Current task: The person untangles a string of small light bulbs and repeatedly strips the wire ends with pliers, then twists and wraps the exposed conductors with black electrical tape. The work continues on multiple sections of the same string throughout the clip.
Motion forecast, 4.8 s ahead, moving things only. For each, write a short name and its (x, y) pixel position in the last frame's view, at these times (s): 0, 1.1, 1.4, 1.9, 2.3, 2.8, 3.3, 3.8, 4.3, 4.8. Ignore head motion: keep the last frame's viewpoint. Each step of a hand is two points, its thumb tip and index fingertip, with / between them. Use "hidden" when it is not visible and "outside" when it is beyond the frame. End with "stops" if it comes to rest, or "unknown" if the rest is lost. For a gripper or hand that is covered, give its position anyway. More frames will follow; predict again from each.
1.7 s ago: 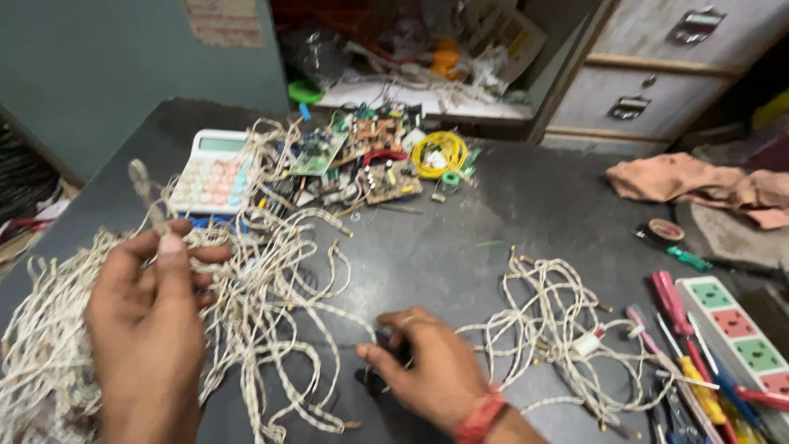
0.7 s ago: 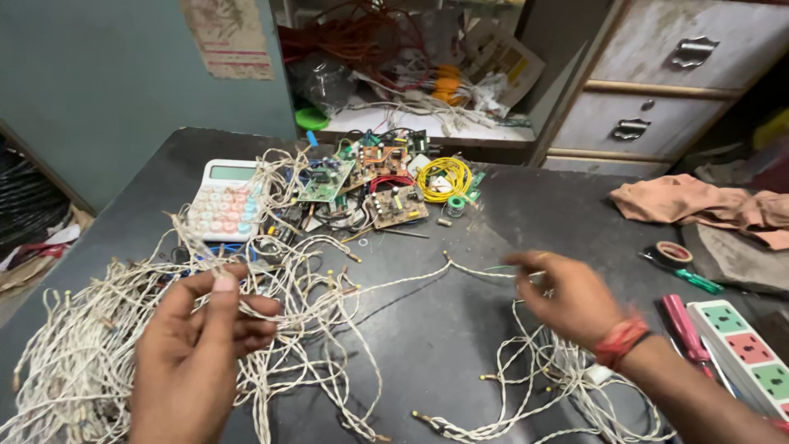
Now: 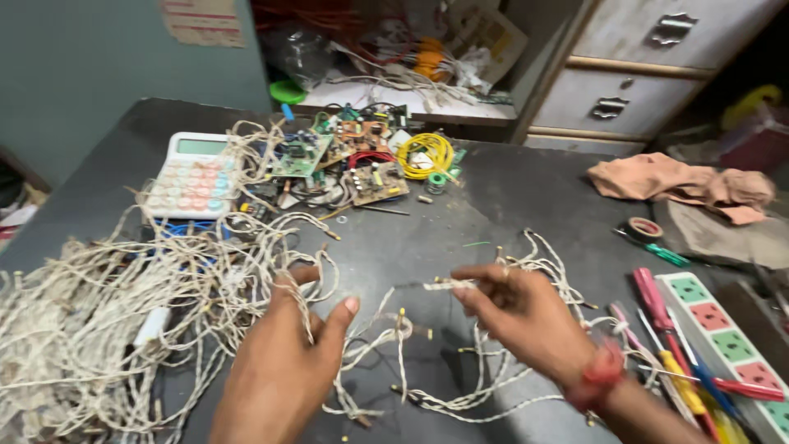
white string of small light bulbs: (382, 333) (450, 374) (467, 313) (423, 311) (396, 331) (417, 342) (392, 313) (339, 312) (338, 316) (387, 325)
left hand: (351, 308)/(303, 280) (438, 320)/(432, 317) (456, 321)/(453, 310) (358, 325)/(353, 299) (382, 314)/(372, 303) (409, 332)/(380, 293) (355, 316)/(370, 303) (261, 318)/(278, 300) (262, 320)/(279, 298) (353, 333)/(357, 302)
right hand: (463, 298)/(455, 286) (512, 320)/(502, 301) (488, 337)/(483, 296) (560, 289)/(546, 274) (449, 339)/(448, 304) (462, 217)/(444, 208) (492, 214)/(485, 212) (563, 230)/(570, 210) (439, 216)/(440, 208) (471, 278)/(459, 244)

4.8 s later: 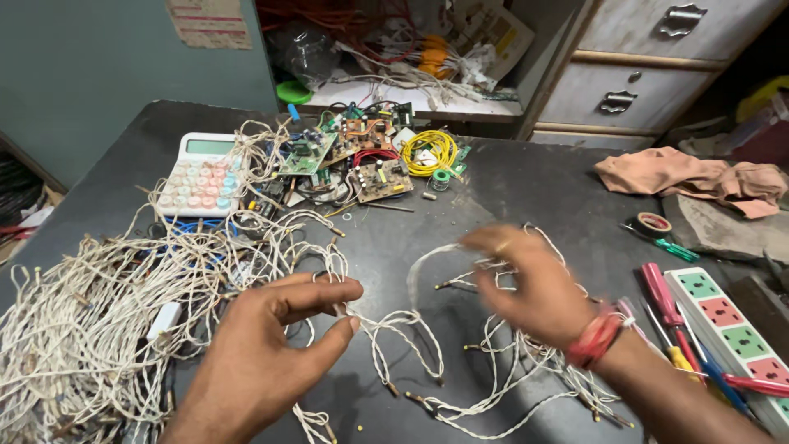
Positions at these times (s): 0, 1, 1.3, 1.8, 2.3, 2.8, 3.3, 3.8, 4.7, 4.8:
white string of small light bulbs: (388, 321) (398, 309) (408, 324) (422, 303) (384, 270) (349, 267) (387, 288) (384, 304) (352, 284) (351, 281)
left hand: (353, 328)/(358, 297) (346, 305)/(365, 303) (383, 351)/(373, 298) (404, 310)/(394, 306) (326, 310)/(310, 293) (315, 308)/(302, 278) (352, 280)/(336, 274) (326, 308)/(305, 245) (278, 214)/(281, 211) (247, 213)/(257, 212)
right hand: (474, 273)/(462, 239) (448, 226)/(431, 212) (550, 259)/(532, 229) (433, 331)/(425, 290) (534, 231)/(528, 207) (382, 271)/(378, 262) (460, 315)/(454, 304) (498, 364)/(490, 348) (528, 335)/(527, 313) (538, 325)/(536, 303)

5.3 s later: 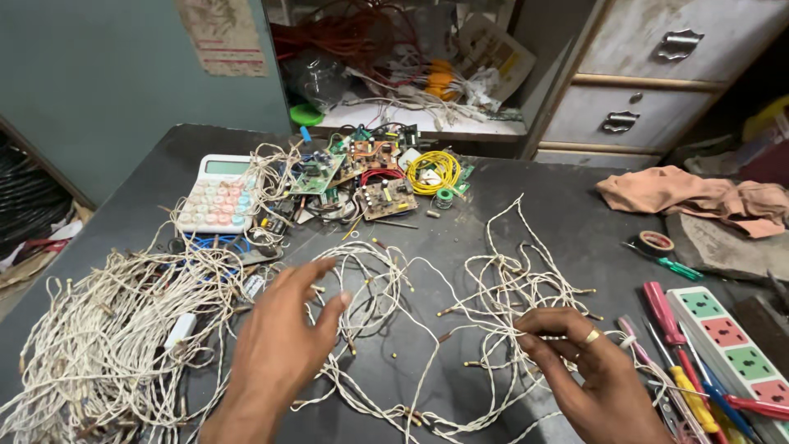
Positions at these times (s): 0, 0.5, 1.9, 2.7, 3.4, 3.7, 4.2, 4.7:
white string of small light bulbs: (382, 296) (408, 295) (428, 298) (454, 324) (458, 356) (457, 341) (473, 363) (469, 354)
left hand: (348, 292)/(329, 255) (388, 344)/(384, 285) (332, 311)/(324, 332) (442, 379)/(407, 342) (443, 334)/(456, 359) (453, 348)/(453, 377) (463, 363)/(460, 374) (457, 353)/(456, 358)
right hand: (530, 349)/(525, 330) (550, 337)/(544, 320) (569, 310)/(562, 296) (525, 365)/(516, 354) (509, 398)/(492, 381) (483, 422)/(483, 334) (479, 388)/(460, 345) (489, 372)/(468, 345)

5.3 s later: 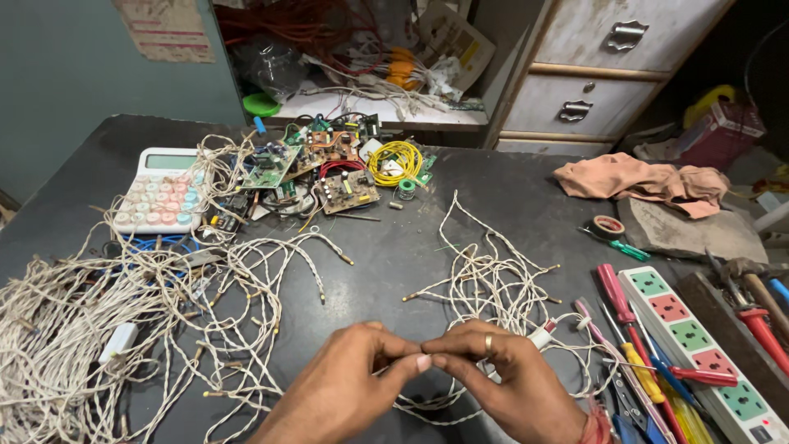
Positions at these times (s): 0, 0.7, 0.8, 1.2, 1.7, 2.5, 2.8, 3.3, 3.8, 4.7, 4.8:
white string of small light bulbs: (427, 358) (421, 351) (417, 354) (432, 349) (431, 332) (421, 330) (428, 327) (420, 332) (421, 341) stops
left hand: (419, 363)/(417, 355) (407, 358)/(410, 344) (408, 362)/(411, 348) (422, 352)/(412, 354) (409, 341)/(407, 357) (382, 297)/(402, 329) (402, 323)/(413, 316) (384, 315)/(407, 303) (385, 360)/(379, 308) (377, 361)/(367, 297) (382, 358)/(373, 291)
right hand: (441, 366)/(428, 352) (438, 363)/(421, 343) (437, 366)/(422, 348) (450, 351)/(434, 338) (462, 346)/(446, 302) (463, 343)/(485, 307) (459, 345)/(469, 317) (468, 344)/(460, 327) (469, 345)/(465, 328) (465, 349)/(456, 335) (463, 351)/(454, 332)

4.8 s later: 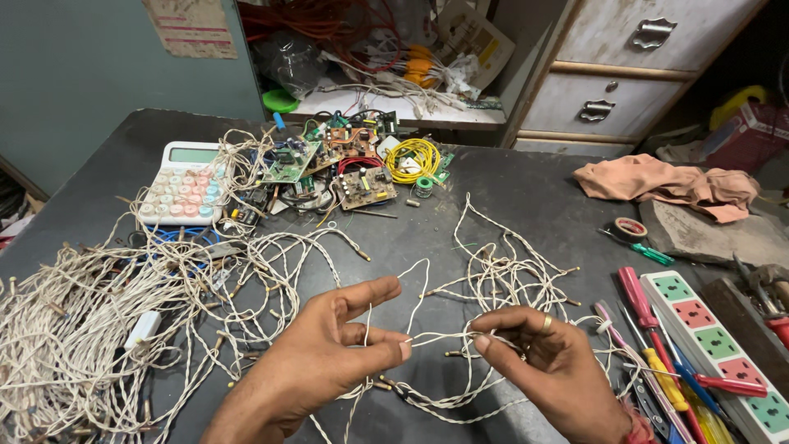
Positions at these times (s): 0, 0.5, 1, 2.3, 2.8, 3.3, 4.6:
white string of small light bulbs: (438, 335) (438, 341) (440, 341) (445, 342) (446, 319) (440, 320) (433, 319)
left hand: (406, 352)/(396, 284) (412, 350)/(400, 284) (414, 348)/(400, 287) (425, 359)/(425, 302) (416, 353)/(409, 321) (408, 327)/(413, 332) (412, 317)/(406, 321)
right hand: (486, 347)/(476, 328) (476, 357)/(472, 344) (480, 354)/(472, 336) (475, 348)/(463, 329) (492, 327)/(484, 315) (490, 331)/(482, 318) (470, 356)/(460, 342)

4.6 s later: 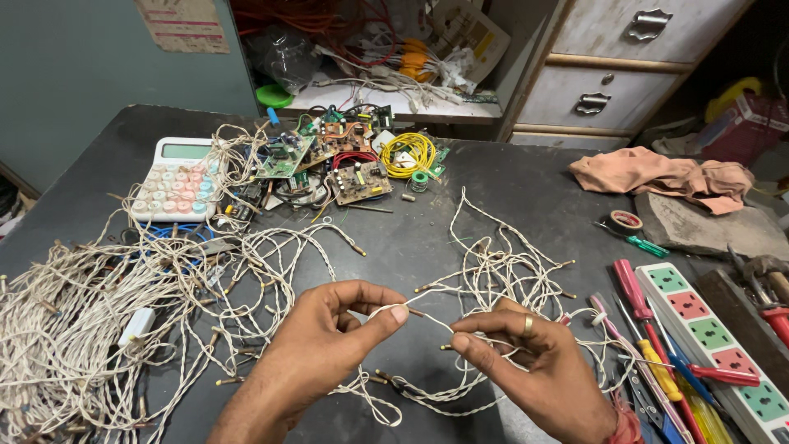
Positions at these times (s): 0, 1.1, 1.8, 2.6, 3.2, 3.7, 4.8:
white string of small light bulbs: (427, 313) (428, 312) (435, 315) (435, 316) (449, 313) (450, 320) (450, 330)
left hand: (406, 312)/(400, 315) (400, 308)/(398, 304) (407, 320)/(407, 321) (408, 312)/(406, 308) (436, 327)/(425, 301) (434, 331)/(434, 312) (440, 338)/(443, 327)
right hand: (464, 350)/(454, 336) (472, 344)/(461, 332) (471, 340)/(464, 328) (459, 355)/(454, 316) (472, 335)/(468, 321) (472, 335)/(466, 324) (470, 340)/(465, 331)

